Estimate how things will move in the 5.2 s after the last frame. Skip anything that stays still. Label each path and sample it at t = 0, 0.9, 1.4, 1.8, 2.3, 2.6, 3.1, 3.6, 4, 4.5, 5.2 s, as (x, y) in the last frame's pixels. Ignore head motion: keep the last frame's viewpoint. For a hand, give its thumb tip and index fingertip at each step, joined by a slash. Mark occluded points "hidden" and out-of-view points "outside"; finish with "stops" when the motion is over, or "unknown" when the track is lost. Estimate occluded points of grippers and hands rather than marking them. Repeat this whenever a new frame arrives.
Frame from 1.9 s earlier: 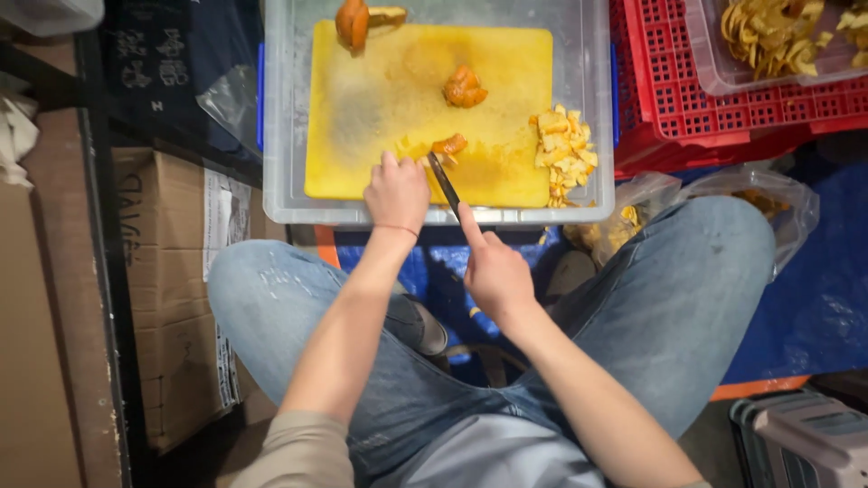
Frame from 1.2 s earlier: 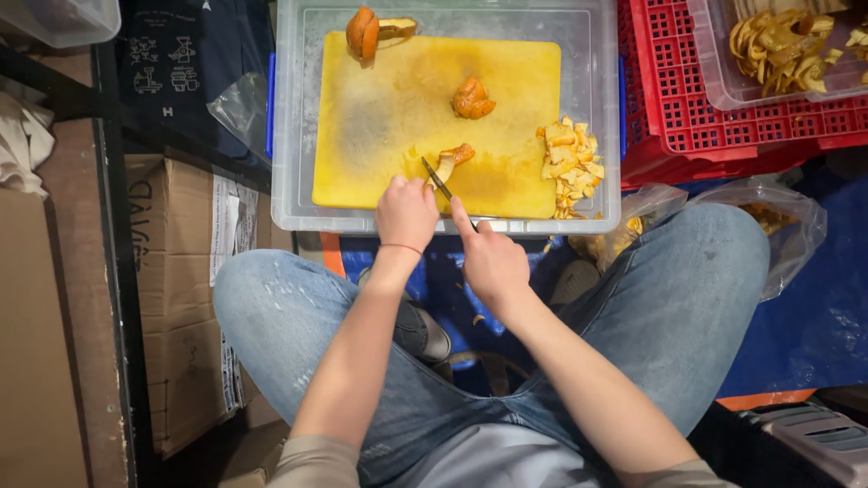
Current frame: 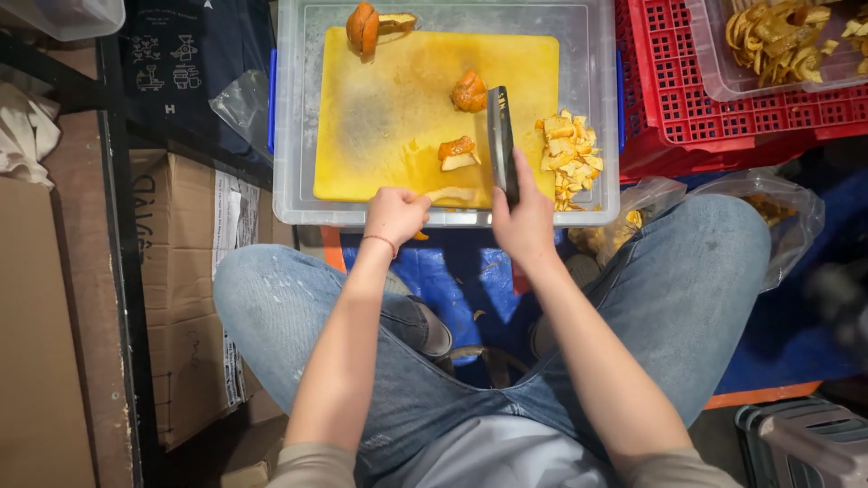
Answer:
knife with red handle: (505, 165) (452, 205) (448, 198) (473, 186) (455, 201) (458, 194) (441, 205) (537, 179) (581, 195) (587, 181) (561, 196)
long orange peel strip: (437, 195) (432, 195) (411, 199) (433, 192) (426, 189) (418, 192) (419, 192) (447, 181) hidden hidden hidden
bunch of cut peel pieces: (458, 153) (458, 153) (458, 153) (458, 153) (458, 153) (458, 153) (458, 153) (458, 153) (530, 138) (510, 89) (475, 107)
left hand: (428, 198)/(424, 203) (425, 202)/(418, 205) (393, 207)/(392, 202) (421, 198)/(412, 191) (417, 203)/(406, 189) (400, 201)/(400, 195) (406, 198)/(403, 192) (439, 180)/(435, 176) (504, 184)/(457, 128) (525, 116)/(480, 38) (398, 50)/(391, 27)
right hand: (494, 194)/(515, 147) (484, 269)/(464, 219) (483, 258)/(460, 208) (493, 249)/(482, 194) (491, 263)/(468, 212) (489, 252)/(473, 201) (475, 272)/(454, 218) (533, 222)/(544, 165) (580, 231)/(599, 186) (585, 225)/(601, 181) (556, 234)/(575, 188)

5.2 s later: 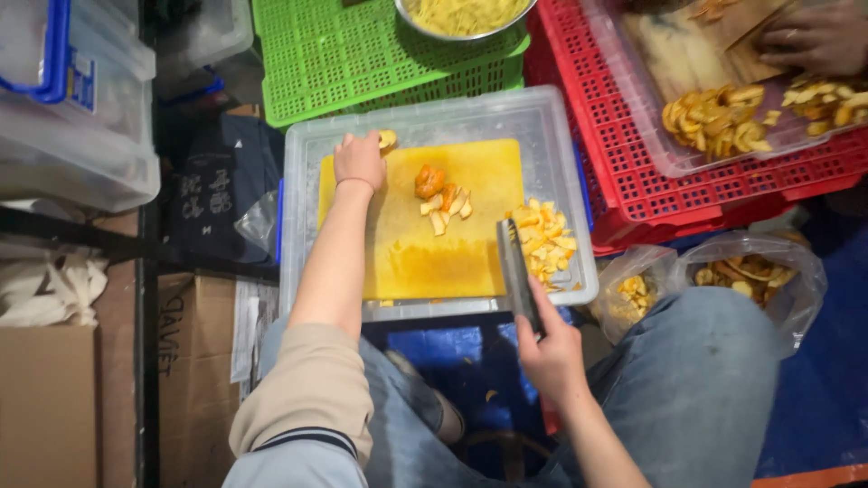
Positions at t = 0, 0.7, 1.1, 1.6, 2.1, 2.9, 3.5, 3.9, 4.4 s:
knife with red handle: (519, 286) (489, 305) (470, 311) (482, 305) (452, 295) (454, 284) (457, 297) (443, 292) (438, 287)
orange peel spiral with round cap: (384, 140) (406, 246) (407, 255) (430, 268) (429, 270) (429, 269) (420, 264) stops
left hand: (384, 160)/(377, 144) (385, 248)/(391, 243) (397, 235)/(402, 214) (412, 282)/(433, 266) (428, 276)/(432, 252) (423, 276)/(426, 252) (428, 276)/(413, 255) (421, 278)/(421, 250) (414, 281)/(420, 249)
right hand: (520, 323)/(532, 277) (494, 339)/(497, 294) (481, 349)/(480, 303) (492, 342)/(491, 298) (487, 348)/(467, 303) (501, 332)/(473, 294) (494, 361)/(474, 307) (485, 348)/(459, 303) (482, 344)/(454, 297)

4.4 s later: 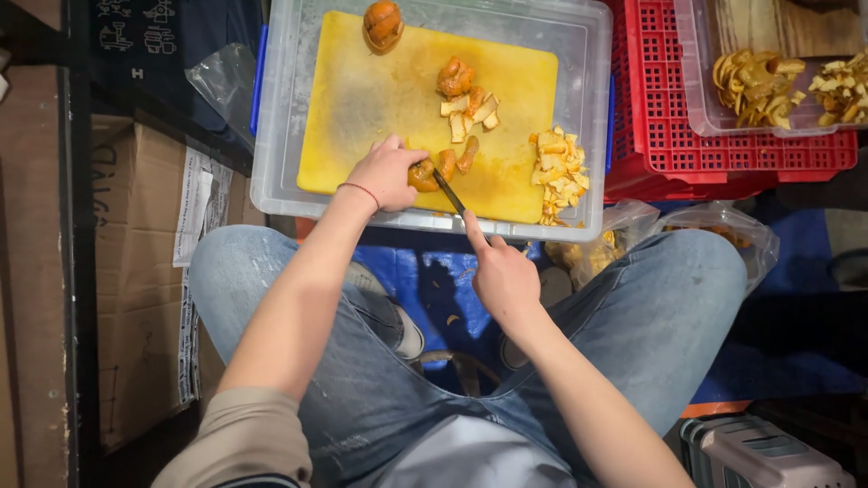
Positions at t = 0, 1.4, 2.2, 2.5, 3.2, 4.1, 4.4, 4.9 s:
knife with red handle: (454, 201) (457, 219) (454, 217) (453, 217) (452, 221) (483, 167) (505, 156) (512, 228)
orange peel spiral with round cap: (423, 174) (424, 177) (422, 177) (422, 177) (409, 171) (436, 157) (440, 169) (455, 183)
bunch of cut peel pieces: (469, 113) (469, 113) (469, 113) (469, 113) (469, 113) (469, 113) (477, 94) (478, 98)
left hand: (417, 192)/(427, 158) (422, 189)/(421, 165) (421, 187)/(419, 164) (420, 187)/(418, 164) (410, 180)/(399, 160) (430, 159)/(428, 143) (434, 166)/(433, 151) (456, 176)/(461, 163)
right hand: (491, 267)/(470, 215) (471, 266)/(468, 218) (472, 265)/(465, 215) (473, 264)/(464, 215) (472, 265)/(461, 219) (513, 199)/(493, 164) (519, 192)/(517, 148) (520, 262)/(526, 221)

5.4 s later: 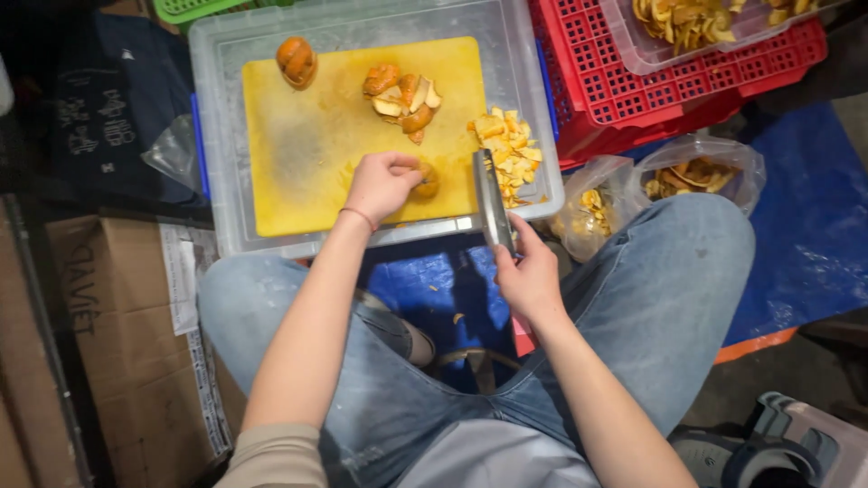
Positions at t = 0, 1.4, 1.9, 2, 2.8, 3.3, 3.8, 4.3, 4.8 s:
knife with red handle: (494, 214) (530, 205) (488, 198) (485, 201) (473, 217) (488, 221) (480, 227) (467, 233) (456, 225)
orange peel spiral with round cap: (425, 180) (514, 163) stops
coiled ball of orange peel: (296, 62) (298, 58) (303, 45) (345, 82) (337, 123) (306, 119) (290, 142) (281, 135) (281, 135)
small curled orange peel: hidden hidden hidden hidden (357, 162) (357, 159) (357, 159) (421, 180) (418, 186)
left hand: (421, 177)/(419, 164) (310, 80)/(293, 62) (309, 48)/(297, 39) (338, 79)/(341, 75) (330, 118)/(323, 99) (288, 114)/(298, 110) (361, 161)/(334, 155) (405, 173)/(400, 154) (411, 172)/(413, 158)
right hand: (500, 248)/(508, 215) (526, 226)/(539, 210) (486, 226)/(493, 202) (483, 230)/(495, 207) (472, 246)/(486, 218) (487, 252)/(497, 224) (486, 256)/(490, 230) (486, 268)/(487, 232) (484, 267)/(471, 228)

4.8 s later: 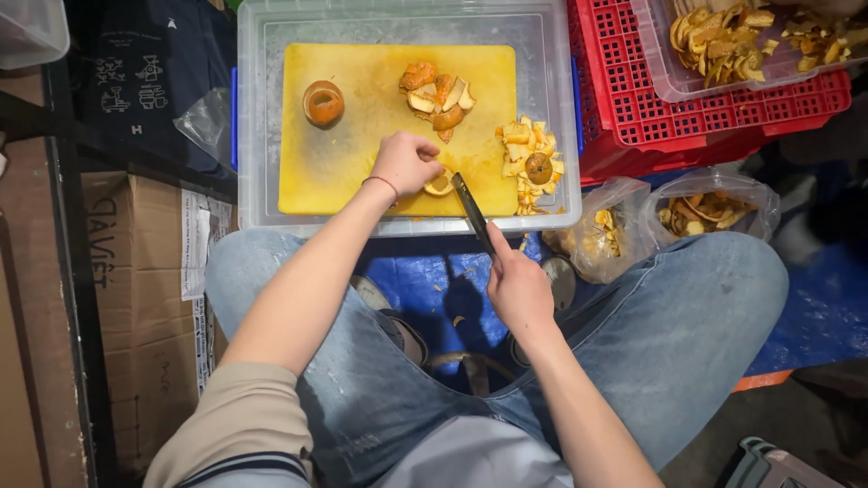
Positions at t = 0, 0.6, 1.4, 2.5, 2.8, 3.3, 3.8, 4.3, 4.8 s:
knife with red handle: (476, 220) (465, 217) (472, 232) (494, 235) (493, 232) (490, 228) (491, 227) (487, 228) (464, 216)
coiled ball of orange peel: (323, 103) (323, 103) (323, 103) (323, 103) (326, 103) (341, 73) (334, 61) (373, 103) (437, 175)
small curled orange peel: (439, 180) (445, 188) (439, 171) (420, 103) hidden hidden hidden hidden hidden
left hand: (435, 167)/(438, 153) (443, 171)/(447, 164) (432, 162)/(431, 144) (431, 116)/(405, 87) (329, 111)/(333, 101) (350, 80)/(343, 59) (329, 68)/(317, 31) (375, 73)/(357, 46) (438, 161)/(452, 146)
right hand: (499, 265)/(490, 225) (500, 277)/(481, 234) (505, 296)/(490, 249) (508, 280)/(508, 235) (505, 277)/(505, 234) (503, 269)/(502, 228) (504, 270)/(504, 229) (501, 270)/(500, 228) (494, 272)/(478, 229)

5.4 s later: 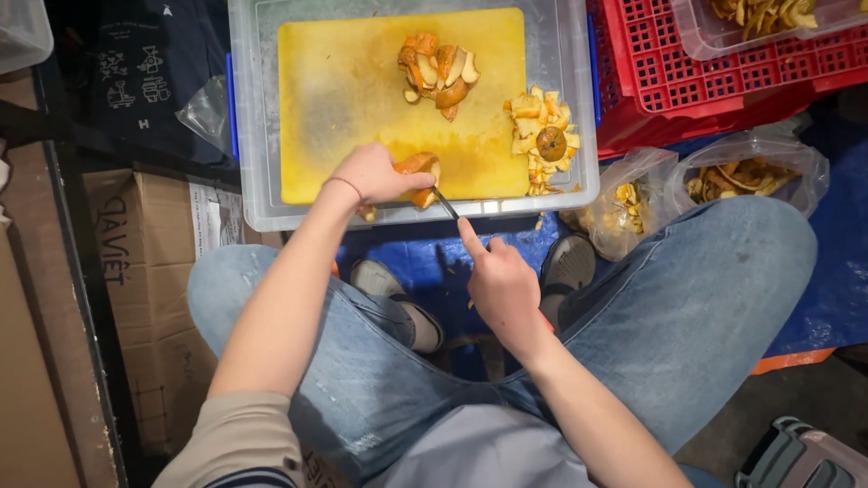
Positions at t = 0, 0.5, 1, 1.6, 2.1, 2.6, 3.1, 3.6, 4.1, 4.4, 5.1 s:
knife with red handle: (449, 209) (464, 197) (458, 205) (460, 190) (461, 192) (483, 193) (469, 197) (478, 194) (474, 198) (484, 205) (496, 187)
coiled ball of orange peel: (419, 176) (427, 173) (430, 160) (438, 153) (435, 147) (409, 139) (449, 160) (466, 159) (456, 139) stops
short pale peel strip: hidden hidden hidden hidden (383, 191) (383, 191) (383, 191) (419, 187) (440, 184) (409, 160) (370, 147)
left hand: (434, 188)/(396, 187) (428, 206)/(426, 189) (420, 193)/(415, 165) (419, 186)/(426, 152) (416, 187)/(415, 153) (430, 121)/(426, 115) (461, 157)/(465, 157) (470, 157)/(487, 144) (448, 182)/(436, 174) (406, 156)/(398, 146) (442, 162)/(426, 150)
right hand: (492, 261)/(465, 223) (495, 260)/(481, 215) (499, 266)/(479, 222) (494, 249)/(477, 203) (495, 257)/(479, 209) (522, 259)/(501, 209) (517, 252)/(490, 212) (517, 253)/(494, 207) (508, 256)/(490, 212) (510, 253)/(498, 210) (527, 250)/(511, 205)

